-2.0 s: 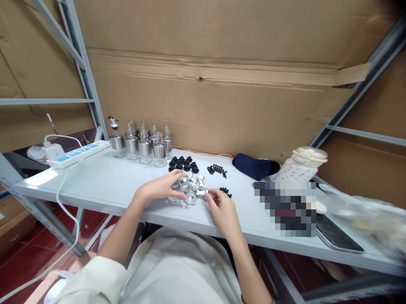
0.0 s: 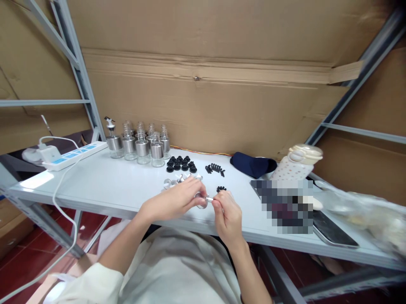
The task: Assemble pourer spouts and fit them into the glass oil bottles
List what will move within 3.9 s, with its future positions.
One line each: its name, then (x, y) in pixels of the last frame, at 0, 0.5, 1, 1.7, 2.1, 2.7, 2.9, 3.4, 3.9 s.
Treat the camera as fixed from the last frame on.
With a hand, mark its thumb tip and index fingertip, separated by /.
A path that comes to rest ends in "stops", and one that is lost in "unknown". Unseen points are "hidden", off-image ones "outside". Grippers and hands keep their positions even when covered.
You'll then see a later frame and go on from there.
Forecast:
silver pourer spout: (205, 201) (201, 205) (202, 191) (198, 194) (199, 201) stops
small black spout cap: hidden hidden (236, 192) (231, 194) (229, 194) stops
glass oil bottle with steel sleeve: (114, 145) (114, 145) (114, 145) (114, 145) (114, 145) (115, 146) (110, 141) (156, 136) (161, 144)
silver pourer spout: (110, 124) (110, 124) (110, 124) (110, 124) (110, 124) (110, 124) (105, 121) (147, 101) (157, 119)
black spout lever: (107, 118) (107, 118) (107, 118) (107, 118) (107, 118) (108, 118) (102, 115) (143, 92) (155, 113)
small black spout cap: hidden hidden hidden hidden hidden hidden hidden (152, 96) (161, 116)
black ribbed stopper: (112, 129) (112, 129) (112, 129) (112, 129) (112, 129) (111, 129) (106, 127) (149, 110) (158, 126)
left hand: (205, 198)/(203, 201) (204, 202)/(200, 206) (201, 191)/(206, 193) (199, 198)/(201, 196) (198, 197)/(202, 183) (119, 134)/(109, 128) (114, 129)/(106, 128) (153, 110)/(152, 113) (161, 126)/(158, 128)
right hand: (216, 199)/(212, 211) (219, 199)/(218, 218) (237, 190)/(237, 189) (234, 196)/(231, 191) (233, 195)/(232, 187) (231, 191)/(232, 185) (232, 190)/(235, 183) (234, 189)/(236, 183) (230, 189)/(232, 183)

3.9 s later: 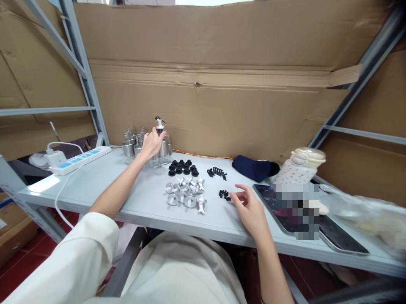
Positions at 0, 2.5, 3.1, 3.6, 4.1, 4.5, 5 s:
glass oil bottle with steel sleeve: (163, 149) (160, 146) (160, 146) (160, 146) (159, 147) (156, 157) (146, 167)
silver pourer spout: (159, 124) (160, 137) (160, 137) (160, 137) (158, 137) (158, 135) (148, 127)
black spout lever: (157, 118) (159, 131) (159, 131) (159, 131) (158, 132) (159, 129) (148, 118)
left hand: (163, 131)/(160, 132) (113, 139)/(128, 145) (119, 144)/(115, 140) (143, 146)/(131, 134) (156, 152)/(148, 136) (165, 149)/(160, 141) (153, 151)/(157, 154)

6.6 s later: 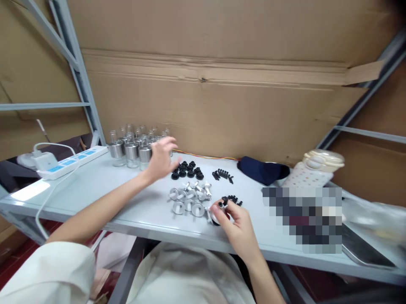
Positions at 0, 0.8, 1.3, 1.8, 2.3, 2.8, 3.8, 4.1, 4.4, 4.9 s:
silver pourer spout: (217, 213) (220, 215) (219, 210) (217, 205) (216, 210) (217, 208) (216, 204) (215, 203) (219, 203) (222, 215)
black spout lever: (220, 204) (222, 200) (223, 197) (222, 195) (221, 201) (230, 201) (229, 183) (228, 183) (232, 184) (232, 184)
left hand: (183, 159)/(179, 148) (222, 215)/(225, 206) (225, 229)/(227, 194) (221, 225)/(224, 214) (221, 230)/(221, 223) (219, 229)/(217, 215) (222, 229)/(220, 211) (222, 227)/(218, 208) (221, 227)/(222, 209) (224, 237)/(227, 224)
right hand: (213, 205)/(215, 217) (217, 215)/(219, 224) (229, 208)/(219, 214) (226, 206)/(223, 193) (230, 209)/(217, 199) (238, 204)/(230, 202) (237, 181)/(229, 182) (234, 179)/(227, 183) (229, 194)/(218, 192) (228, 208)/(225, 209)

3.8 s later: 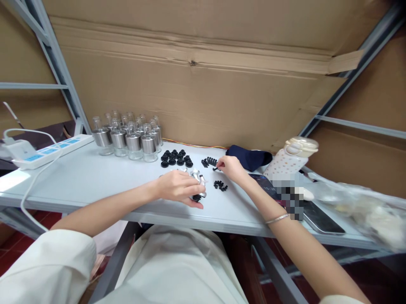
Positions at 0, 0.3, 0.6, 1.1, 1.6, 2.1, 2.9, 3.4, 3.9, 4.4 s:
silver pourer spout: (201, 187) (201, 187) (204, 187) (207, 197) (203, 205) (203, 194) (202, 196) (202, 194) (199, 191) (199, 189)
small black spout cap: hidden hidden hidden (210, 190) (204, 194) (205, 186) hidden hidden (232, 185) (226, 186)
black ribbed stopper: (197, 198) (197, 196) (198, 198) (198, 205) (198, 212) (199, 201) (197, 201) (197, 199) (196, 198) (195, 195)
left hand: (204, 208)/(203, 193) (205, 207)/(202, 190) (204, 206)/(206, 191) (207, 215)/(210, 204) (201, 213)/(204, 206) (202, 200)/(204, 198) (202, 199)/(203, 199) (203, 198)/(203, 198) (197, 194)/(196, 191) (197, 194)/(197, 190)
right hand: (223, 167)/(216, 169) (221, 165)/(215, 169) (213, 177)/(203, 176) (211, 189)/(209, 192) (206, 194)/(205, 198) (207, 183)/(205, 188) (207, 182)/(203, 188) (211, 178)/(205, 185) (231, 182)/(233, 185) (233, 187)/(226, 185)

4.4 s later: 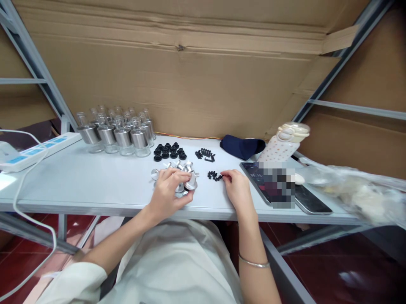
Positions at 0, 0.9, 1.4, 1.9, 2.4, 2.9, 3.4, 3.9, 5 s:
silver pourer spout: (191, 181) (192, 181) (194, 180) (195, 183) (197, 183) (192, 195) (190, 196) (215, 174) (201, 172)
black ribbed stopper: (187, 187) (188, 187) (187, 186) (189, 187) (187, 185) (184, 195) (183, 195) (166, 136) (172, 142)
left hand: (189, 186)/(189, 183) (188, 186)/(190, 181) (189, 186)/(193, 180) (190, 188)/(198, 177) (188, 186)/(190, 185) (185, 187)/(174, 198) (179, 184)/(168, 197) (163, 136)/(166, 135) (174, 140)/(173, 136)
right hand: (227, 177)/(219, 175) (222, 178)/(215, 175) (215, 170)/(209, 169) (192, 178)/(199, 188) (197, 179)/(199, 191) (192, 194)/(192, 201) (193, 199)/(189, 199) (218, 175)/(212, 180) (206, 178)/(202, 178)

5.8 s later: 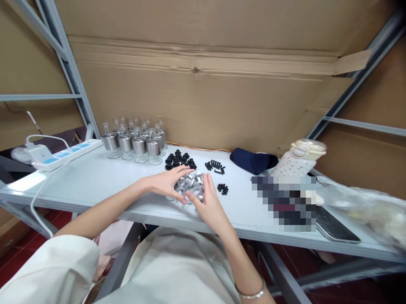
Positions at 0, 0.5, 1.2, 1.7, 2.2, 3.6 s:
silver pourer spout: (196, 199) (196, 199) (196, 199) (196, 199) (196, 199) (208, 190)
pile of silver pourer spouts: (188, 186) (180, 185) (179, 189) stops
left hand: (185, 203)/(195, 170) (181, 202)/(190, 174) (166, 197)/(160, 170) (166, 198)/(160, 171) (201, 196)/(205, 195) (204, 192)/(208, 186)
right hand: (188, 190)/(202, 172) (180, 182)/(189, 169) (240, 197)/(238, 186) (235, 201)/(235, 182) (201, 200)/(199, 195) (211, 189)/(211, 188)

